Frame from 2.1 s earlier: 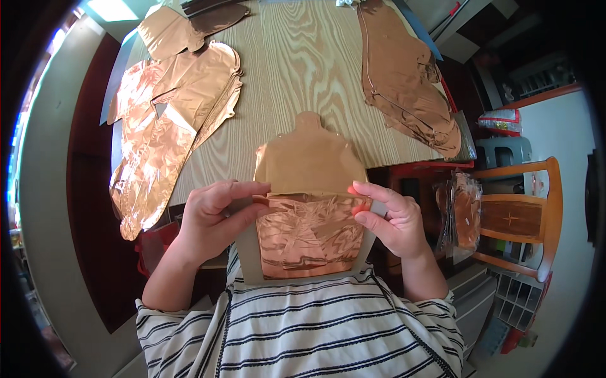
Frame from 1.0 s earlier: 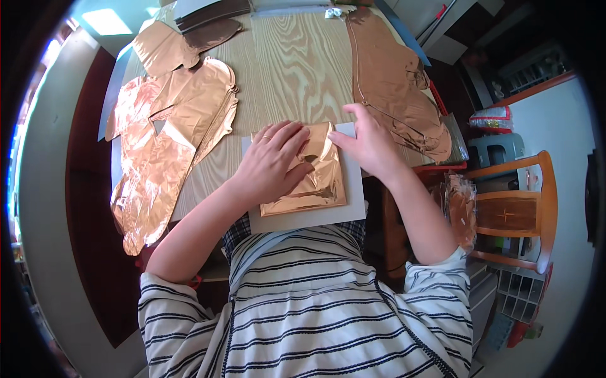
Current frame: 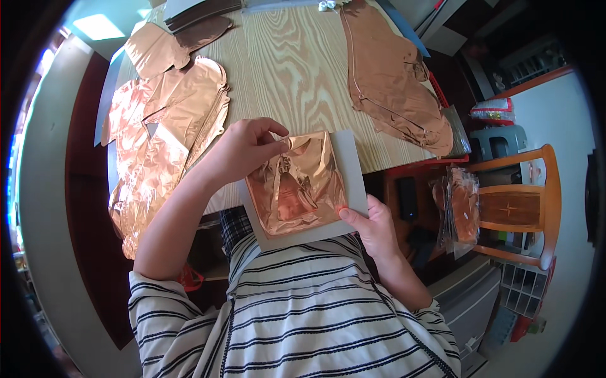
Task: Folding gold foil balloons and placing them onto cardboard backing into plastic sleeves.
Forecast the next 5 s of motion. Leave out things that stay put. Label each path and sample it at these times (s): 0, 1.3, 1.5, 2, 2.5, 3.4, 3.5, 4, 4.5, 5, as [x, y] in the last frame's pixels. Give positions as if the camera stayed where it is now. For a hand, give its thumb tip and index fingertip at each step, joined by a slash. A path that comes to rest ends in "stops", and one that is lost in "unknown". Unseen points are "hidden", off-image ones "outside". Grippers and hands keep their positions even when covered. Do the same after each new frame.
folded gold foil balloon: [296, 184] [301, 191] [298, 198] [308, 196] [305, 200] [305, 202] [309, 207] [294, 168] [287, 163] [274, 154]
grey cardboard backing card: [302, 191] [306, 196] [306, 202] [314, 201] [312, 203] [312, 207] [316, 213] [301, 173] [294, 168] [280, 159]
left hand: [285, 146]/[282, 136] [318, 148]/[312, 140] [316, 145]/[311, 150] [296, 172]/[287, 156] [290, 159]/[289, 156] [294, 154]/[275, 167] [296, 154]/[277, 167] [279, 129]/[261, 134] [267, 130]/[261, 136] [261, 125]/[251, 132]
right hand: [342, 210]/[341, 202] [340, 216]/[341, 208] [345, 223]/[345, 215] [354, 217]/[352, 206] [352, 222]/[353, 210] [354, 224]/[357, 210] [360, 226]/[362, 210] [339, 185]/[344, 175] [343, 131]/[360, 112] [291, 113]/[295, 115]

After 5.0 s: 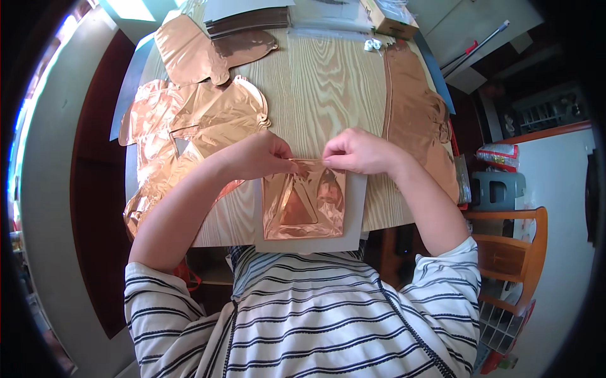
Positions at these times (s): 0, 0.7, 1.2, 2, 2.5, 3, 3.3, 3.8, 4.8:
folded gold foil balloon: [304, 199] [308, 198] [315, 193] [313, 190] [322, 182] [322, 179] [323, 182] [321, 185] [322, 191]
grey cardboard backing card: [310, 205] [313, 203] [319, 202] [320, 200] [327, 191] [324, 188] [324, 191] [324, 213] [325, 146]
left hand: [297, 170]/[285, 172] [313, 160]/[305, 157] [273, 148]/[268, 151] [289, 143]/[288, 132] [321, 184]/[319, 150] [321, 188]/[316, 149] [323, 187]/[320, 152] [325, 187]/[321, 152] [329, 202]/[321, 161]
right hand: [327, 165]/[329, 165] [325, 166]/[327, 168] [331, 165]/[334, 169] [332, 161]/[333, 164] [330, 148]/[337, 150] [381, 210]/[394, 217] [372, 227]/[360, 235] [370, 230]/[361, 223] [366, 174]/[365, 174]

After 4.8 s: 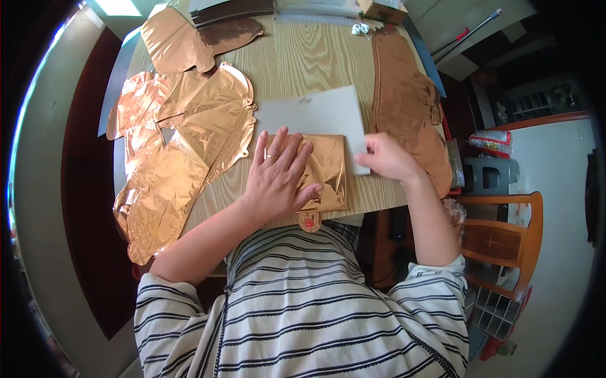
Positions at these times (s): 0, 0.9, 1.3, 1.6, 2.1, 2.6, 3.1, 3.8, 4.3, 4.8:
folded gold foil balloon: [311, 174] [305, 166] [307, 170] [305, 171] [300, 166] [303, 161] [304, 164] [307, 162] [307, 161] [306, 157]
grey cardboard backing card: [312, 129] [299, 164] [300, 165] [300, 165] [301, 156] stops
left hand: [319, 185]/[308, 144] [275, 129]/[269, 123] [284, 146]/[273, 137] [282, 141]/[276, 140] [275, 130]/[272, 138] [271, 138]/[267, 137] [271, 138]/[269, 135] [262, 142]/[259, 135] [265, 140]/[251, 129] [265, 140]/[261, 133]
right hand: [356, 157]/[355, 157] [320, 143]/[312, 121] [312, 141]/[307, 119] [310, 138]/[307, 119] [312, 119]/[315, 126] [314, 114]/[317, 122] [289, 129]/[293, 129] [293, 125]/[302, 123] [294, 122]/[301, 121] [297, 117]/[305, 120]

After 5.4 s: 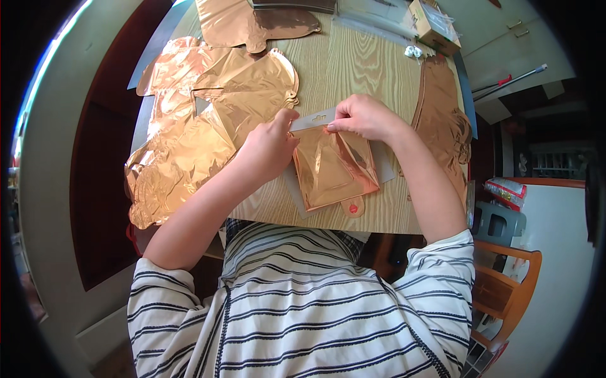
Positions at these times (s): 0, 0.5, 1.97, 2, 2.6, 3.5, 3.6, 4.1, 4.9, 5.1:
left hand: [294, 138]/[292, 118] [295, 154]/[298, 144] [299, 130]/[296, 110] [299, 129]/[295, 110] [295, 127]/[290, 110] [293, 128]/[292, 125] [296, 130]/[293, 126] [303, 133]/[295, 138] [300, 133]/[290, 138] [305, 135]/[291, 130]
right hand: [331, 130]/[342, 128] [328, 126]/[341, 121] [321, 125]/[326, 126] [320, 126]/[326, 126] [321, 130]/[329, 128] [325, 133]/[333, 132] [326, 133]/[333, 133] [311, 130]/[317, 134] [353, 115]/[359, 124] [347, 116]/[351, 124]

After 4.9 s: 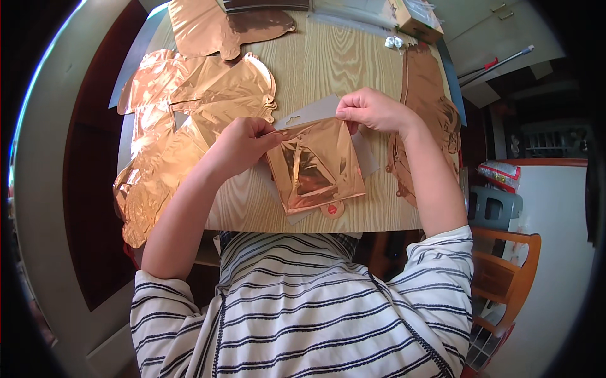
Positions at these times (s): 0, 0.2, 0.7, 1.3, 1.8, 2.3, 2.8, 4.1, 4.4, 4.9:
folded gold foil balloon: [314, 166] [314, 169] [315, 165] [319, 169] [312, 169] [319, 165] [323, 162] [333, 186] [329, 180] [324, 176]
grey cardboard backing card: [315, 159] [315, 159] [315, 159] [315, 159] [315, 159] [315, 159] [315, 159] [332, 184] stops
left hand: [280, 138]/[272, 144] [287, 140]/[272, 135] [302, 130]/[296, 135] [311, 130]/[308, 137] [313, 123]/[306, 134] [317, 126]/[303, 128] [302, 137]/[291, 122] [323, 138]/[332, 123] [306, 151]/[304, 124] [296, 148]/[291, 125]
right hand: [334, 114]/[341, 123] [328, 116]/[334, 124] [374, 178]/[372, 180] [354, 182]/[342, 177] [358, 174]/[345, 164] [356, 165]/[352, 154] [360, 166]/[365, 149] [355, 184]/[365, 156] [349, 174]/[355, 148] [358, 150]/[358, 131]

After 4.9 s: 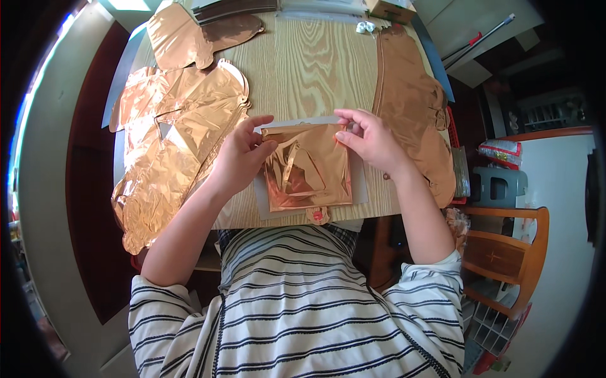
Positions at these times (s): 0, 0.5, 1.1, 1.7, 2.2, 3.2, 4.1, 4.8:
left hand: [274, 143]/[269, 121] [270, 143]/[266, 123] [271, 146]/[264, 127] [311, 191]/[294, 143] [314, 186]/[298, 140] [314, 196]/[304, 142] [314, 203]/[307, 148] [288, 216]/[288, 145]
right hand: [338, 137]/[336, 119] [337, 147]/[336, 149] [337, 151]/[340, 164] [336, 152]/[342, 165] [353, 198]/[353, 209] [356, 201]/[359, 171] [314, 178]/[333, 133] [313, 180]/[332, 135]

